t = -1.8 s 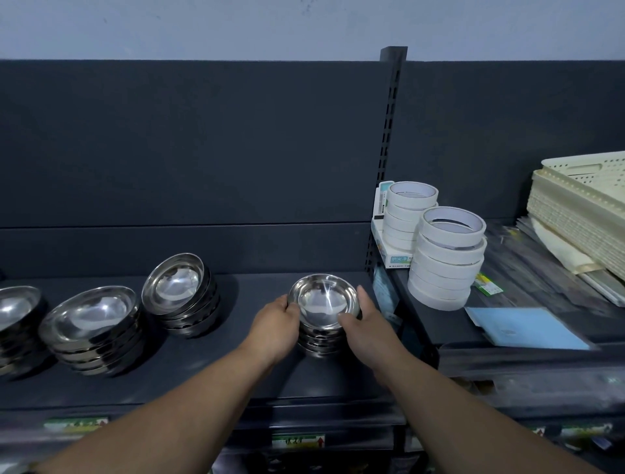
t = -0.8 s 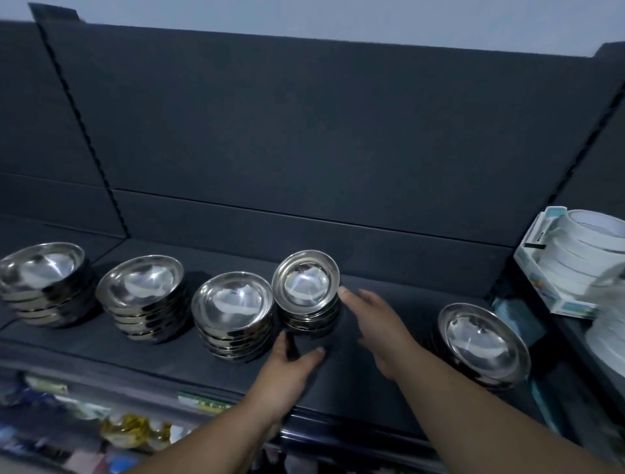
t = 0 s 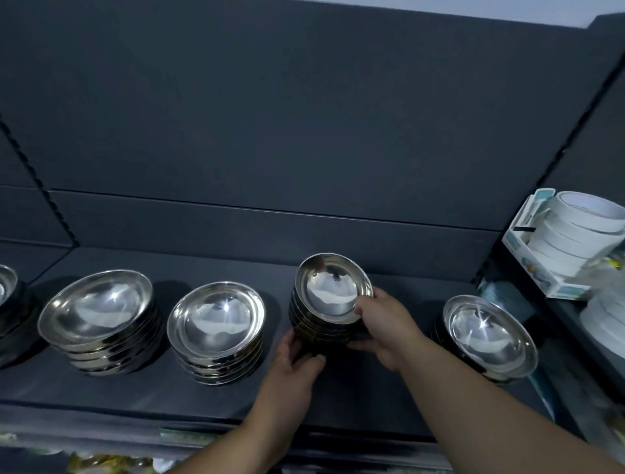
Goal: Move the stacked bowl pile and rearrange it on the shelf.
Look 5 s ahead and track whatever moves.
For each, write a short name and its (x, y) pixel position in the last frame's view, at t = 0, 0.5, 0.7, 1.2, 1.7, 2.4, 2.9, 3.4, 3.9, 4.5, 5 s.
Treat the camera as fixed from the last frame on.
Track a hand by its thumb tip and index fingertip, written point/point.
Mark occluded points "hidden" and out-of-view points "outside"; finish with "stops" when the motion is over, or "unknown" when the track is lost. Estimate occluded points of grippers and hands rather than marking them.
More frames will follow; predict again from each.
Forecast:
stack of steel bowls: (330, 297) (358, 325) (356, 335) (354, 332) (353, 326) (349, 337) (353, 341) stops
left hand: (320, 360)/(308, 325) (328, 383)/(329, 366) (313, 366)/(317, 359) (325, 321)/(329, 326) (318, 301)/(327, 292) (311, 310)/(319, 306) (314, 315)/(320, 310) (314, 315)/(313, 301) (315, 324)/(314, 306) (315, 358)/(320, 318) (328, 377)/(318, 320)
right hand: (355, 312)/(344, 291) (384, 342)/(372, 320) (386, 351)/(371, 329) (386, 327)/(367, 312) (405, 286)/(378, 299) (387, 330)/(373, 322) (403, 320)/(383, 345) (394, 324)/(382, 306) (394, 324)/(380, 305) (357, 387)/(382, 314) (359, 370)/(379, 308)

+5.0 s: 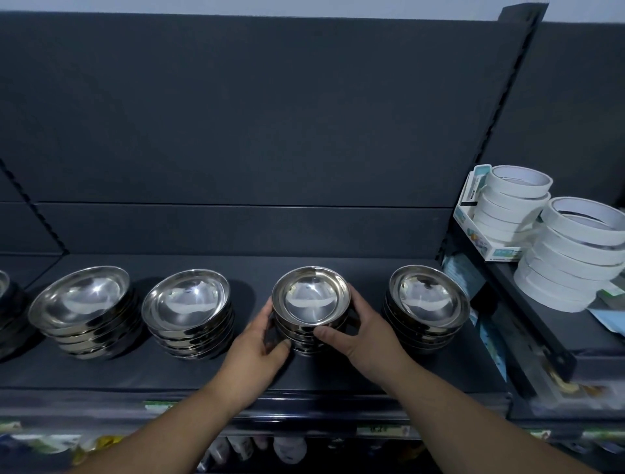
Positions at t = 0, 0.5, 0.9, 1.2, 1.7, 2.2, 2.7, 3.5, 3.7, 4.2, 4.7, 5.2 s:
left hand: (289, 345)/(280, 296) (308, 350)/(280, 292) (303, 346)/(281, 291) (310, 344)/(281, 289) (306, 344)/(280, 291) (308, 342)/(279, 286) (306, 345)/(281, 283) (390, 347)/(386, 319) (395, 293)/(376, 276) (385, 286)/(387, 283) (383, 286)/(387, 291) (369, 367)/(363, 364)
right hand: (311, 333)/(334, 282) (318, 349)/(339, 284) (319, 345)/(341, 281) (319, 338)/(342, 274) (317, 344)/(342, 280) (315, 345)/(341, 286) (315, 347)/(336, 291) (431, 295)/(451, 267) (456, 290)/(464, 279) (463, 290)/(438, 281) (462, 302)/(440, 291) (429, 373)/(420, 377)

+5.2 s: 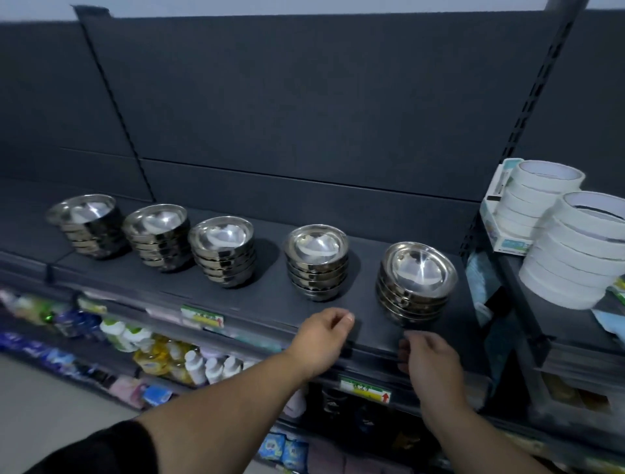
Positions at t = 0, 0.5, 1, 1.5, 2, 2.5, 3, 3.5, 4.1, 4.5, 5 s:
stack of steel bowls: (224, 250) (224, 250) (224, 250) (227, 244) (233, 240) stops
left hand: (351, 316)/(350, 317) (188, 295)/(187, 286) (160, 261)/(127, 234) (166, 263)/(149, 230) (166, 259)/(151, 227) (168, 274)/(149, 262) (273, 300)/(264, 263) (319, 299)/(280, 252) (321, 297)/(298, 255) (306, 304)/(281, 266) (170, 269)/(152, 263)
right hand: (407, 336)/(397, 338) (251, 292)/(266, 286) (194, 278)/(259, 242) (197, 267)/(260, 246) (206, 260)/(266, 243) (217, 279)/(269, 271) (346, 307)/(390, 322) (375, 307)/(451, 293) (385, 304)/(456, 287) (385, 317)/(440, 323) (235, 297)/(266, 282)

